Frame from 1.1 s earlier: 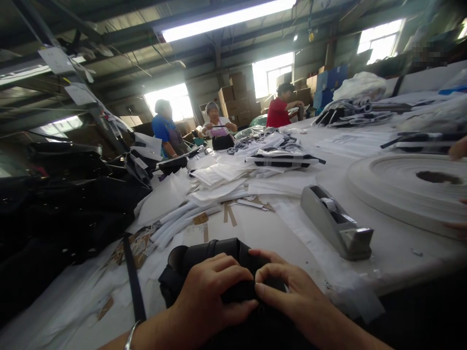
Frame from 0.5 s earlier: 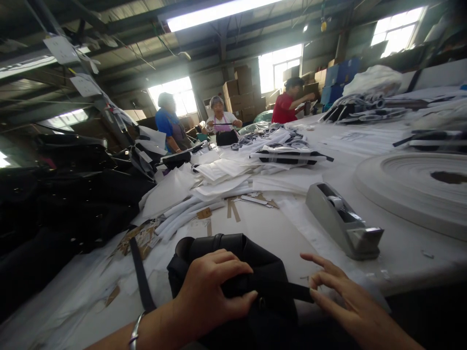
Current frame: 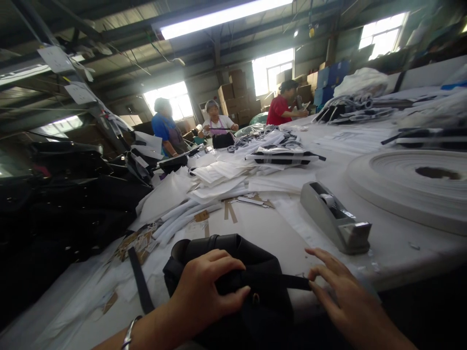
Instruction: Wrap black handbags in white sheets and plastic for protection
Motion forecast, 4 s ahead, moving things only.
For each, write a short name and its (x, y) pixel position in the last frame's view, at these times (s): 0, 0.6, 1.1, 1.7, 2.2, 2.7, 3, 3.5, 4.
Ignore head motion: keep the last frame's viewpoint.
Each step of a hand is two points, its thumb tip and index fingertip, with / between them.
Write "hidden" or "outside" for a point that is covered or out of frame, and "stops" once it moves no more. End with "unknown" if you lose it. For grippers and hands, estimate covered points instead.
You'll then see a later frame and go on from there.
black handbag with strap: (229, 285) (229, 288) (239, 283) (238, 282) (238, 285) (239, 289) (237, 287) (237, 291) (238, 286)
left hand: (243, 289)/(246, 274) (254, 256)/(246, 288) (262, 265)/(245, 280) (258, 280)/(252, 282) (254, 288)/(255, 285) (259, 289)/(266, 275) (250, 284)/(249, 283) (255, 295)/(263, 281) (256, 286)/(247, 283)
right hand: (310, 282)/(309, 284) (257, 291)/(259, 278) (266, 278)/(264, 278) (262, 276)/(262, 278) (260, 283)/(264, 278) (262, 284)/(269, 284) (261, 283)/(260, 280) (260, 291)/(265, 295) (262, 279)/(265, 275)

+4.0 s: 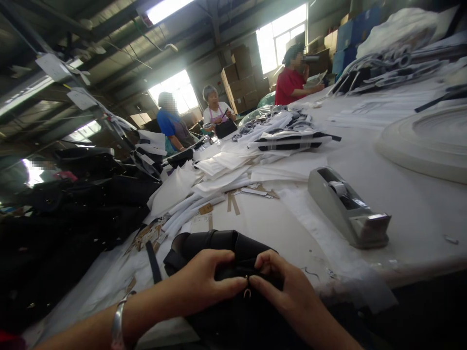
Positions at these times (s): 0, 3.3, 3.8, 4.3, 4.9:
black handbag with strap: (228, 284) hidden hidden (174, 282) (189, 279)
piece of clear tape: hidden (327, 215) (264, 148) (207, 174) (194, 216)
left hand: (244, 285)/(238, 280) (332, 218)/(332, 214) (266, 148)/(266, 154) (199, 174)/(204, 174) (192, 213)/(191, 212)

